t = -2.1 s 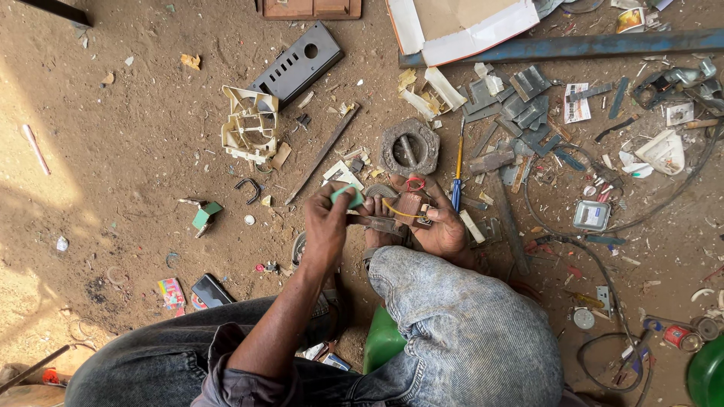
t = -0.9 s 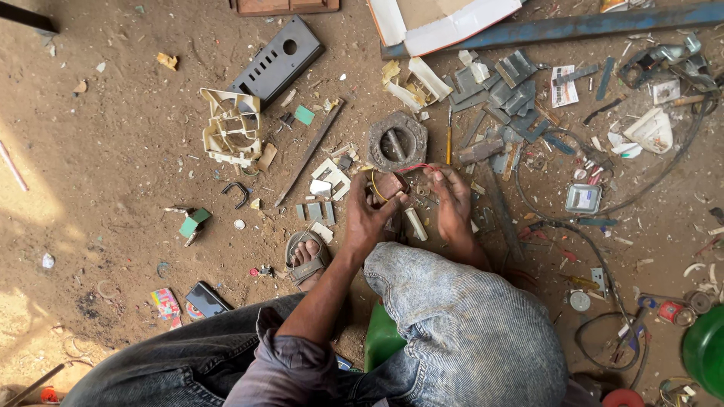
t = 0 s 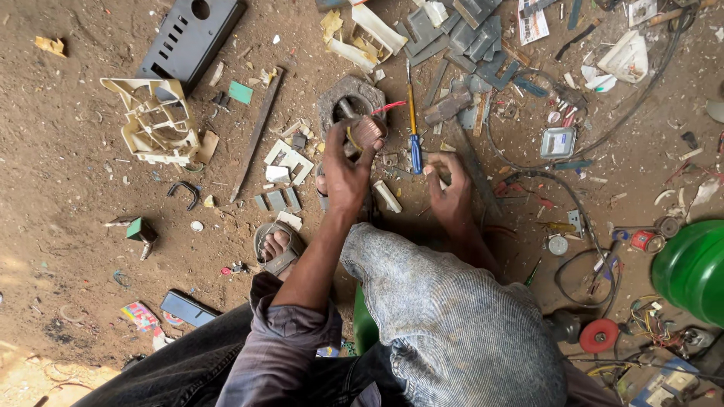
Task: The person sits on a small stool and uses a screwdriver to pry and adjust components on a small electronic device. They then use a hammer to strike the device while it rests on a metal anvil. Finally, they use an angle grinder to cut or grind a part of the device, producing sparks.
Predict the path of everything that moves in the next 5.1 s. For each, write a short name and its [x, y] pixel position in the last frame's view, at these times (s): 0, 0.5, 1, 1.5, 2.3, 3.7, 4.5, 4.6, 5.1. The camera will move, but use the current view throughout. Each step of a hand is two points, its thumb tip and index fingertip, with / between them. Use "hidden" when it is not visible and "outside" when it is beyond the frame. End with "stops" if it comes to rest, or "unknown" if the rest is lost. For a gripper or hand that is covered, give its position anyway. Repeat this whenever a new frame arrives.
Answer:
small brown transformer with red and yellow wires: [366, 132] [360, 119] [367, 120] [367, 117] [368, 120] [363, 136] [361, 136] [360, 133] [359, 128]
hammer: [459, 136] [459, 136] [425, 153] [439, 136] [430, 133] [395, 139] [400, 140] [412, 138] [405, 136]
left hand: [378, 148]/[356, 125] [369, 143]/[348, 106] [381, 136]/[356, 100] [378, 138]/[355, 103] [376, 138]/[353, 103] [375, 158]/[354, 126] [370, 149]/[348, 119] stops
right hand: [428, 169]/[432, 158] [457, 151]/[473, 133] [435, 179]/[443, 145] [442, 169]/[449, 142] [440, 166]/[445, 139] [411, 161]/[413, 133] [412, 161]/[414, 131] [423, 164]/[426, 134] [412, 166]/[409, 142]

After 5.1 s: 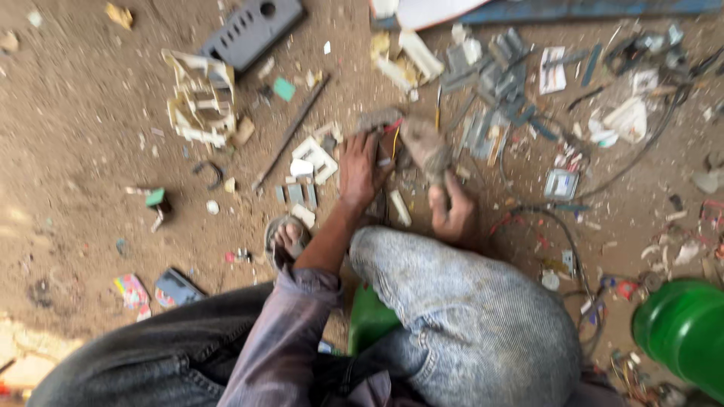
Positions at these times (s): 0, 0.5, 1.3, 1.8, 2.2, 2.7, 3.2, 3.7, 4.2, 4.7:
small brown transformer with red and yellow wires: [388, 146] [382, 146] [379, 145] [373, 139] [367, 144] [371, 139] [373, 140] [372, 144] [390, 159] [395, 161]
hammer: [431, 161] [450, 153] [436, 154] [408, 170] [408, 159] [424, 141] [429, 147] [443, 162] [496, 191] [504, 208]
yellow and blue screwdriver: [438, 115] [438, 115] [438, 115] [438, 115] [438, 115] [438, 115] [438, 115] [438, 115] [438, 115] [459, 149]
left hand: [392, 168]/[380, 133] [389, 167]/[375, 129] [388, 166]/[371, 127] [384, 163]/[371, 122] [384, 156]/[368, 118] [378, 158]/[363, 126] [380, 159]/[362, 125] [387, 157]/[365, 135] [384, 144]/[395, 133] [375, 138]/[401, 138]
right hand: [432, 189]/[432, 166] [445, 179]/[439, 161] [426, 177]/[421, 166] [414, 188]/[415, 166] [417, 175]/[410, 162] [434, 173]/[427, 164] [423, 174]/[420, 157] [432, 183]/[431, 165] [474, 204]/[482, 201] [423, 167]/[439, 149]

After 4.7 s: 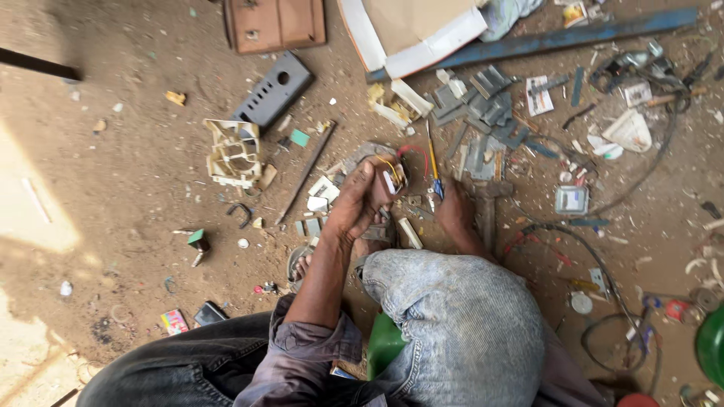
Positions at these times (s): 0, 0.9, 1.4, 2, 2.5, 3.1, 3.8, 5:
small brown transformer with red and yellow wires: [387, 181] [269, 238] [251, 258] [275, 271] [272, 274] [272, 269] [250, 295] [347, 210]
yellow and blue screwdriver: [433, 163] hidden outside outside outside outside [372, 333] [431, 231]
left hand: [366, 162]/[392, 162] [227, 209]/[268, 202] [209, 239]/[229, 216] [243, 244]/[259, 235] [236, 250]/[253, 235] [228, 243]/[272, 229] [198, 283]/[273, 258] [350, 221]/[340, 193]
right hand: [434, 194]/[448, 176] [477, 298]/[431, 272] [455, 313]/[392, 288] [438, 309]/[393, 289] [459, 305]/[402, 284] [445, 309]/[403, 285] [450, 286]/[426, 259] [435, 243]/[442, 235]

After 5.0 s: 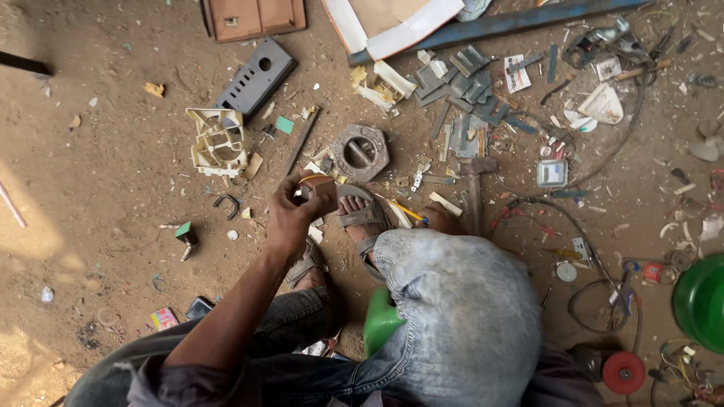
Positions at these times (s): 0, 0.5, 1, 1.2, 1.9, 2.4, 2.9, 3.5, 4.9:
small brown transformer with red and yellow wires: [320, 192] [340, 154] [355, 164] [352, 162] [357, 168] [355, 159] stops
hammer: [475, 187] [475, 187] [439, 170] [399, 156] [338, 140] [329, 137] [334, 139] [341, 120] [336, 148]
yellow and blue screwdriver: [407, 211] [373, 210] stops
left hand: [324, 203]/[311, 177] [357, 168]/[329, 136] [356, 177]/[346, 149] [357, 179]/[344, 147] [361, 179]/[349, 150] [361, 176]/[348, 151] [361, 173]/[347, 144] [359, 171]/[343, 143] [357, 175]/[342, 149]
right hand: [413, 223]/[419, 215] [469, 222]/[485, 208] [467, 210]/[475, 218] [442, 207]/[447, 212] [406, 189]/[415, 185] [401, 187]/[407, 178] [395, 181]/[404, 178] [401, 166]/[409, 168] [397, 187]/[403, 189]

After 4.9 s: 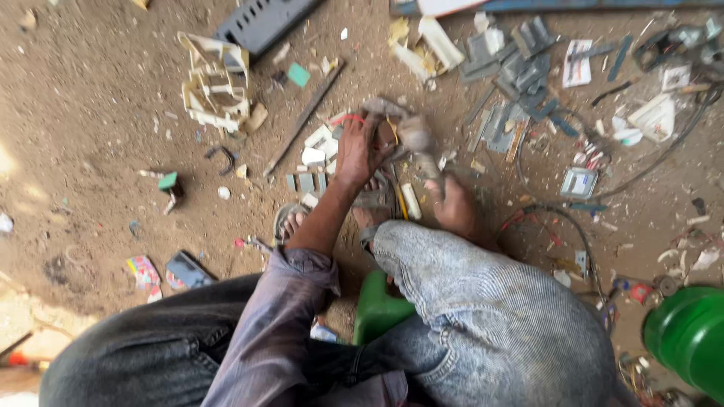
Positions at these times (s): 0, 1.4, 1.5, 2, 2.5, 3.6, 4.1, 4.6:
hammer: [422, 149] [410, 144] [434, 131] [431, 135] [418, 138] [430, 146] [439, 142] [462, 174]
right hand: [438, 183]/[442, 186] [432, 183]/[435, 197] [443, 175]/[443, 187] [438, 172]/[439, 185] [436, 174]/[435, 185] [444, 172]/[454, 176] [448, 174]/[453, 180] [468, 209]/[466, 221]

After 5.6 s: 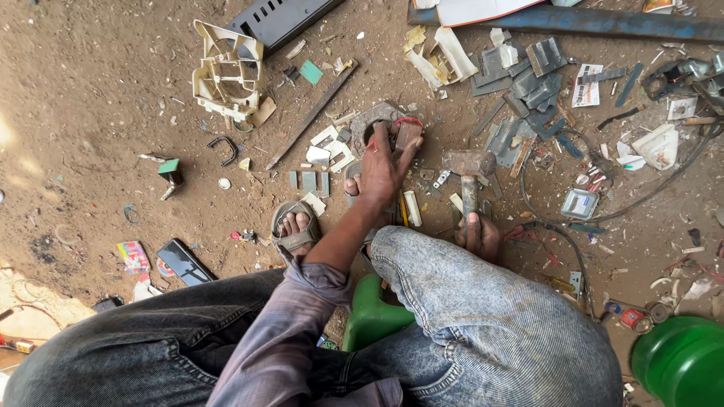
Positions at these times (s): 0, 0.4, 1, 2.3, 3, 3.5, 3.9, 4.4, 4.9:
small brown transformer with red and yellow wires: [407, 133] [417, 142] [414, 148] [422, 152] [422, 155] [422, 158] [423, 155] [416, 160] [425, 157]
hammer: [469, 180] [470, 176] [445, 165] [456, 167] [474, 188] [459, 175] [469, 189] [443, 176] [460, 155]
left hand: [421, 146]/[390, 129] [420, 162]/[410, 124] [422, 166]/[417, 131] [423, 170]/[417, 137] [426, 165]/[418, 134] [425, 173]/[419, 142] [424, 173]/[416, 141] [423, 177]/[418, 146] [430, 172]/[421, 140]
right hand: [472, 214]/[461, 227] [469, 215]/[468, 227] [456, 195]/[465, 189] [455, 197]/[464, 201] [472, 208]/[472, 201] [467, 207]/[473, 202] [470, 218]/[476, 208] [450, 201]/[462, 198] [462, 183]/[469, 190]

